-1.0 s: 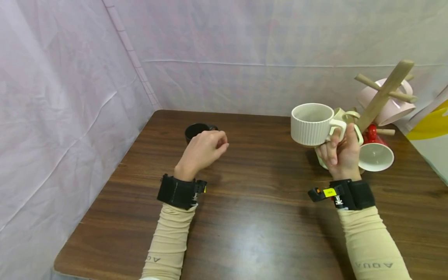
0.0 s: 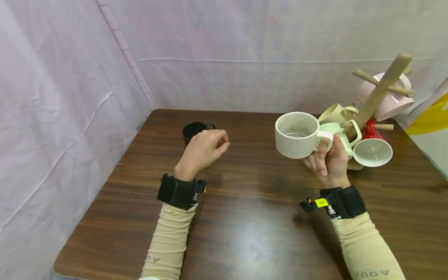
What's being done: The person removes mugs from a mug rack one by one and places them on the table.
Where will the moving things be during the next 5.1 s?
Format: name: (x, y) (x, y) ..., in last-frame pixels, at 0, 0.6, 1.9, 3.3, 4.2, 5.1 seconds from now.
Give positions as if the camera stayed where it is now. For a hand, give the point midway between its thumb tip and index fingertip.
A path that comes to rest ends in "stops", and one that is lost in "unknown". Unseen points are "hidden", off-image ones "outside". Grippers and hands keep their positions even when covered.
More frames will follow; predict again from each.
white ribbed mug: (298, 135) (295, 136) (283, 143) (272, 146) (268, 144) (261, 141)
left hand: (226, 144) (231, 143) (258, 147) (266, 148) (263, 147) (255, 142)
right hand: (327, 148) (325, 148) (315, 153) (303, 159) (296, 154) (299, 134)

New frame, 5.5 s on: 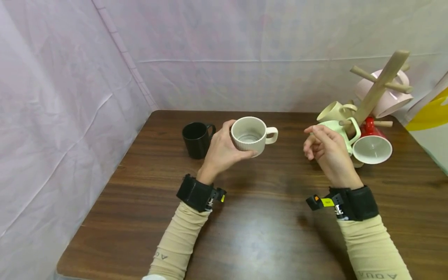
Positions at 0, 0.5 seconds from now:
white ribbed mug: (250, 135) (236, 135)
left hand: (245, 137) (232, 136)

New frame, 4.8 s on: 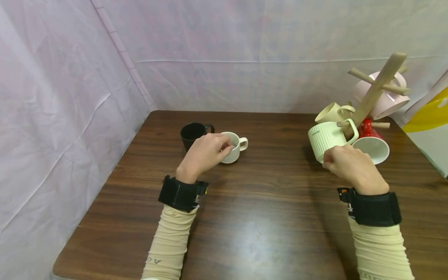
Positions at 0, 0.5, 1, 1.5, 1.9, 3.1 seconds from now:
right hand: (321, 165) (325, 165) (345, 147) (371, 133) (393, 115) unknown

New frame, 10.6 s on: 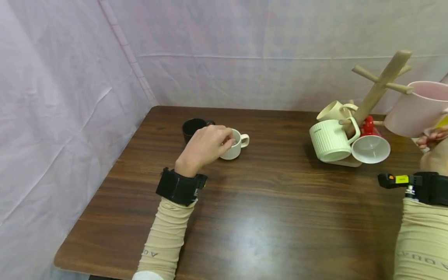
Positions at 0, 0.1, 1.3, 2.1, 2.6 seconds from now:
large pink mug: hidden hidden (419, 118) (394, 124) (372, 127)

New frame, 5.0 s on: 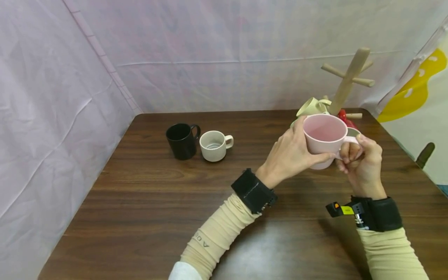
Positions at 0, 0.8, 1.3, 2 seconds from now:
large pink mug: (324, 139) (312, 136) (295, 134) (273, 136)
left hand: (319, 137) (308, 135) (293, 133) (268, 133)
right hand: (353, 149) (353, 133) (341, 130) (330, 131)

